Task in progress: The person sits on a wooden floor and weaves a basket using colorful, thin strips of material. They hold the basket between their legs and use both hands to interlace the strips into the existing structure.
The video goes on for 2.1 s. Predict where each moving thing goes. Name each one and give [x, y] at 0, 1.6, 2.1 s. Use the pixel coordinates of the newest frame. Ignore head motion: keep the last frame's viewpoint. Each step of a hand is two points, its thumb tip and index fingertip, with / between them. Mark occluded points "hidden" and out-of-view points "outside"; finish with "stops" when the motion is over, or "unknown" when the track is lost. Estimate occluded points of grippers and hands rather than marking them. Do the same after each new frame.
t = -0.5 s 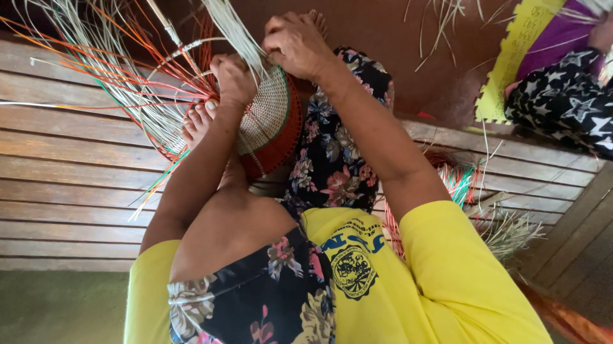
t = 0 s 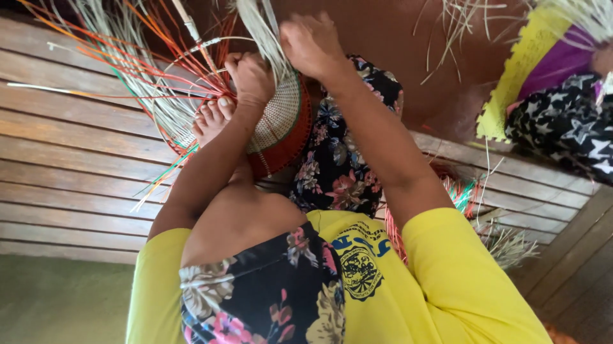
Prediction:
bunch of pale weaving strips: [263, 36] [267, 58] [236, 44]
left hand: [264, 67]/[266, 71] [279, 49]/[283, 36] [273, 52]/[257, 50]
right hand: [285, 45]/[285, 44] [342, 85]/[354, 92] [278, 63]/[274, 59]

